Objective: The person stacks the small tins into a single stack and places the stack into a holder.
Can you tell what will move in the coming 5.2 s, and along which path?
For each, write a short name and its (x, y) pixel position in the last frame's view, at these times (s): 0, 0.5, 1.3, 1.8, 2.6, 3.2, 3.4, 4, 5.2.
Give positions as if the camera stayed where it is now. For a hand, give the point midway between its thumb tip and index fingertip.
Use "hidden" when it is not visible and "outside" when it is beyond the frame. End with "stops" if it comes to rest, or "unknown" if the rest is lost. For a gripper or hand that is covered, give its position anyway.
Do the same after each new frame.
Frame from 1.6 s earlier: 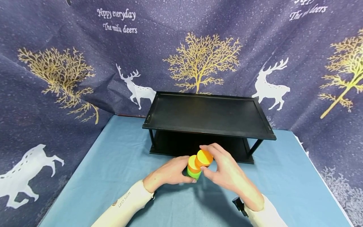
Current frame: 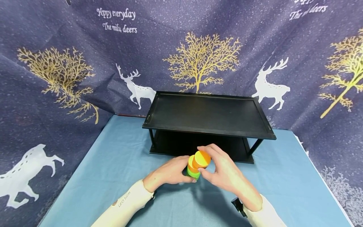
right hand: (197, 161) (196, 161) (194, 160) (194, 159) (196, 160) (193, 164) (193, 164) (193, 168) (192, 172)

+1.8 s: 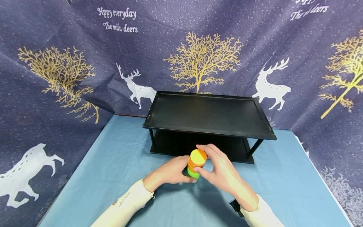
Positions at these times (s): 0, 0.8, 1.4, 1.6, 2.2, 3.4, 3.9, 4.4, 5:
right hand: (194, 159) (196, 160) (194, 164) (194, 164) (194, 168) (193, 172) stops

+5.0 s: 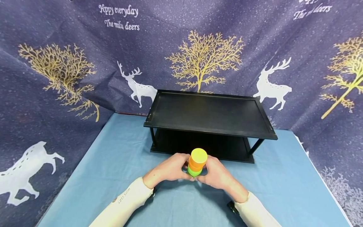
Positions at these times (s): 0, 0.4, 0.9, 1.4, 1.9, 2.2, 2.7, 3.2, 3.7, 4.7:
orange tin with yellow lid: (199, 158) (198, 158) (199, 157) (199, 156) (200, 155) (200, 154) (202, 153) (203, 152) (205, 148) (210, 140)
stack of green and orange tins: (195, 171) (194, 171) (195, 171) (196, 170) (196, 169) (197, 168) (198, 168) (198, 166) (200, 163) (203, 157)
left hand: (195, 173) (195, 174) (195, 173) (196, 172) (196, 171) (197, 171) (198, 171) (198, 169) (199, 167) (202, 162)
right hand: (194, 173) (194, 173) (194, 173) (194, 172) (195, 171) (195, 170) (196, 169) (196, 168) (198, 165) (202, 159)

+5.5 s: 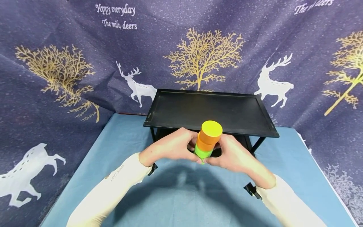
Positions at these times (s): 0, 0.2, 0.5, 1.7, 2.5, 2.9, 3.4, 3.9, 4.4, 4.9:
orange tin with yellow lid: (211, 132) (211, 130) (212, 126) (215, 111) (215, 100) (217, 96) (217, 94) (216, 90) stops
stack of green and orange tins: (204, 151) (203, 149) (204, 146) (207, 132) (208, 122) (209, 118) (210, 115) (209, 113) stops
left hand: (202, 157) (202, 155) (203, 152) (206, 137) (206, 128) (207, 124) (208, 121) (207, 118) stops
right hand: (202, 153) (203, 152) (203, 149) (207, 134) (209, 124) (209, 121) (210, 117) (209, 115) stops

